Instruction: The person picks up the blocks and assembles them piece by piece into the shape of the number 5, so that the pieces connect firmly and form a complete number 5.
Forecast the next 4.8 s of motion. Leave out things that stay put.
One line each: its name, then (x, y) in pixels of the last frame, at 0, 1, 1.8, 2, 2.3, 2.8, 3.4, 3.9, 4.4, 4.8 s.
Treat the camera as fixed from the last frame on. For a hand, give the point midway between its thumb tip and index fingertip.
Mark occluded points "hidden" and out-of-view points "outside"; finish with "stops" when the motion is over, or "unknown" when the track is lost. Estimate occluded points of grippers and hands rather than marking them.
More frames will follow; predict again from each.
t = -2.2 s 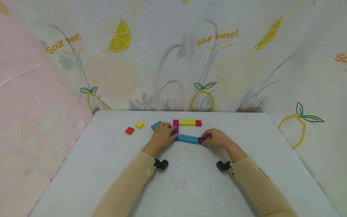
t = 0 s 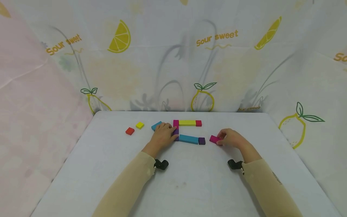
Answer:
magenta rectangular block: (215, 140) (210, 149) (207, 151) stops
right hand: (215, 141) (209, 151) (206, 153) (205, 153) (205, 153) (205, 153) (204, 153) stops

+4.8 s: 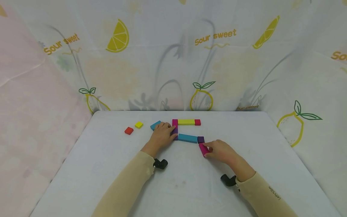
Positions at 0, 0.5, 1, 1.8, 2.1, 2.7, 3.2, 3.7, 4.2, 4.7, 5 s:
blue rectangular block: hidden hidden hidden hidden (165, 132) (165, 130) (164, 131) (164, 136) (168, 144) (172, 149) (174, 151)
left hand: (173, 131) (173, 131) (173, 131) (172, 131) (167, 131) (162, 130) (162, 131) (161, 136) (166, 144) (171, 150) (172, 152)

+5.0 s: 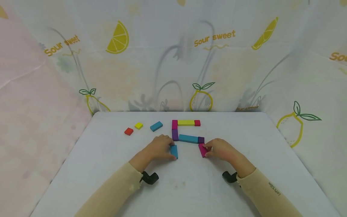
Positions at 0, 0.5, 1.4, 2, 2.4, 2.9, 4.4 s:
blue rectangular block: (174, 152) (178, 154) (181, 154) (181, 154) (181, 154) (181, 154) (184, 156)
left hand: (172, 153) (177, 154) (179, 152) (172, 143) (164, 136) (153, 128) (152, 131)
right hand: (202, 153) (202, 153) (203, 153) (202, 153) (202, 152) (194, 149) (181, 157)

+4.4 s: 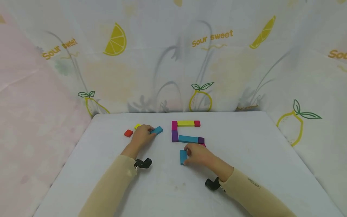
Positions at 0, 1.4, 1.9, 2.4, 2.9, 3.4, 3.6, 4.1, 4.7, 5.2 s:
blue rectangular block: (184, 157) (199, 166) (202, 166) stops
blue rectangular block: (157, 131) (168, 155) (172, 162) (177, 166) (182, 170) (186, 173) (186, 173) (188, 173) stops
left hand: (151, 132) (163, 156) (168, 163) (172, 168) (177, 171) (181, 174) (182, 175) stops
right hand: (181, 158) (197, 169) (200, 169) stops

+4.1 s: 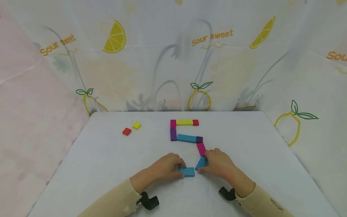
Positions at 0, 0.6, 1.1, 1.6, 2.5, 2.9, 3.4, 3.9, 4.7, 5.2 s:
left hand: (182, 173) (183, 174) (183, 174) (182, 173) (182, 173) (182, 172) (181, 170) (173, 157) (144, 132) (135, 128)
right hand: (200, 166) (200, 167) (200, 167) (200, 167) (199, 167) (199, 167) (199, 163) (195, 165) (186, 172) (185, 172)

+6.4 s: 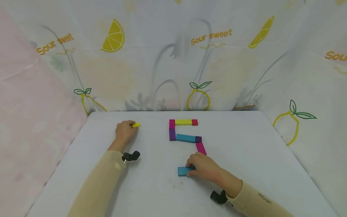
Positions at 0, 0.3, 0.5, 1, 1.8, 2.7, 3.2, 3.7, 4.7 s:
small yellow square block: (136, 125) (137, 127) (138, 130) (144, 137) (154, 148) (165, 159) (169, 164) (171, 166) (172, 168)
left hand: (132, 125) (133, 128) (136, 130) (142, 138) (152, 150) (163, 162) (168, 166) (170, 169) (171, 170)

